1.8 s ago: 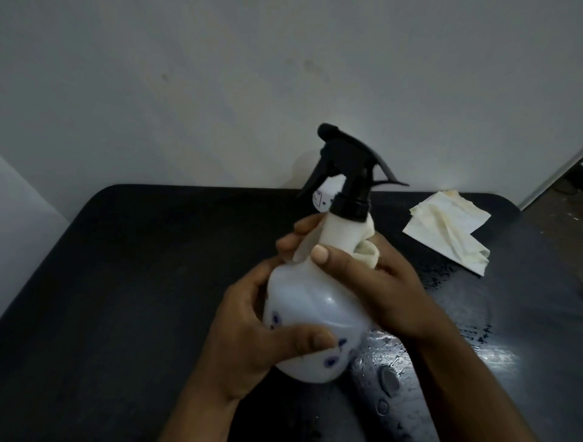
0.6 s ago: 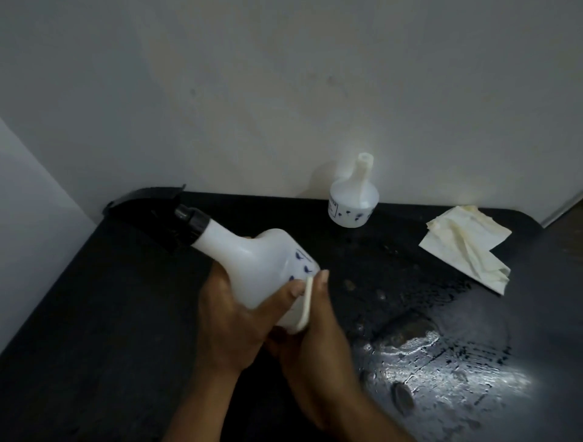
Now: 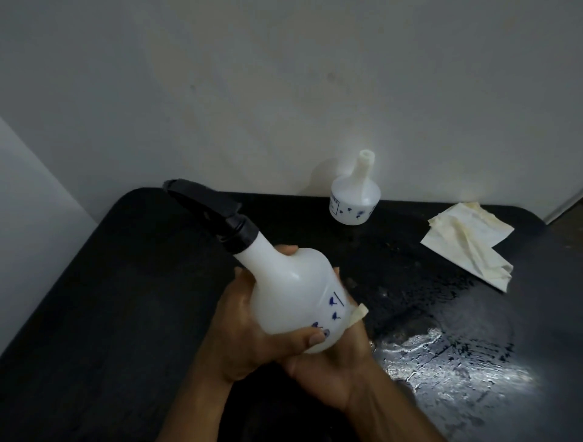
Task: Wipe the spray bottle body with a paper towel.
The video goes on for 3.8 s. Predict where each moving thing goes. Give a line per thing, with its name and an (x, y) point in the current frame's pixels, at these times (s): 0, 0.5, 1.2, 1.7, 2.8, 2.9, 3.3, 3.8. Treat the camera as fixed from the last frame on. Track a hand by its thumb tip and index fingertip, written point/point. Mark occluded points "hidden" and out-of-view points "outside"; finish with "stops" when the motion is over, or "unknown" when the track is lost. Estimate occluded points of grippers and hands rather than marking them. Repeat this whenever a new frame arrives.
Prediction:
white spray bottle with black trigger: (281, 278) (250, 263) (332, 255) (343, 272) (371, 322) (373, 324) (348, 309) (302, 255)
crumpled paper towel: (357, 314) (324, 305) (380, 275) (366, 263) hidden hidden (488, 241) (448, 246)
left hand: (323, 338)/(292, 249) (297, 312)/(257, 237) (345, 314)/(319, 248) (371, 354)/(331, 258) (375, 400)/(355, 300) (373, 403)/(357, 301) (349, 369)/(321, 274) (349, 309)/(284, 252)
right hand: (321, 266)/(269, 286) (328, 247)/(288, 306) (381, 231)/(333, 246) (299, 281)/(332, 232) (436, 220)/(440, 162) (471, 218)/(452, 156) outside/(554, 151) (469, 237)/(436, 216)

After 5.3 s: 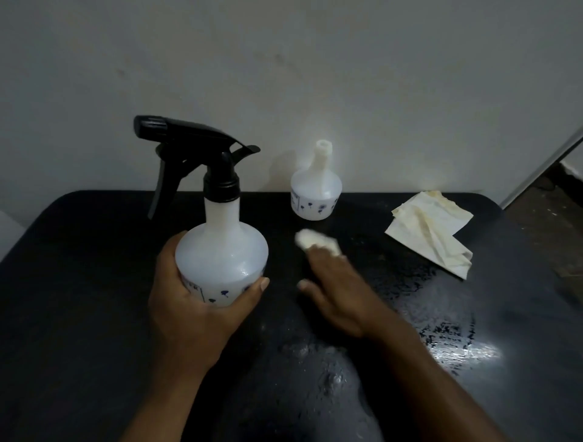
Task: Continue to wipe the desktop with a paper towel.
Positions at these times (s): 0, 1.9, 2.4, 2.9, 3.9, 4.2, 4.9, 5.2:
white spray bottle with black trigger: (222, 239) (34, 203) (55, 204) (53, 205) (258, 254) (244, 244) (248, 247) (262, 257)
crumpled paper towel: (318, 243) hidden (274, 273) outside (320, 268) (374, 256) (376, 255) (365, 257)
left hand: (267, 290)/(195, 225) (91, 249)/(20, 202) (114, 255)/(37, 204) (113, 255)/(48, 205) (292, 304)/(240, 255) (276, 284)/(225, 248) (279, 293)/(239, 235) (286, 317)/(259, 245)

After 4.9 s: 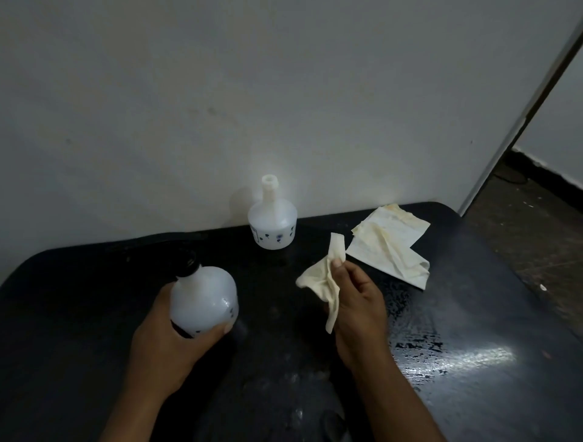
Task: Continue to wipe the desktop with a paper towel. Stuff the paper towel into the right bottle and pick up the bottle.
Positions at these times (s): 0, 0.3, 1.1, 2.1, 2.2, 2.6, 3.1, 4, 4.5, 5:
white spray bottle with black trigger: (198, 290) (207, 298) (207, 303) (201, 308) stops
crumpled paper towel: (325, 280) (315, 283) (307, 294) (282, 157) (272, 162) (254, 175) (251, 192) (252, 184) (307, 160) outside
white bottle without spray head: (272, 217) (272, 217) (272, 217) (272, 217) (272, 217) (272, 217) (272, 217) (265, 213) (296, 210) outside
left hand: (230, 332)/(192, 277) (236, 356)/(207, 287) (239, 361)/(205, 284) (11, 303)/(62, 285) outside/(52, 283) outside/(34, 285) outside/(36, 287) outside/(52, 284) outside/(46, 284) (295, 290)/(316, 277)
right hand: (332, 261)/(322, 263) (321, 263)/(311, 268) (311, 272)/(303, 286) (285, 156)/(279, 153) (276, 161)/(271, 159) (265, 175)/(261, 170) (258, 179)/(250, 174) (245, 200)/(261, 183) (296, 165)/(318, 142) outside

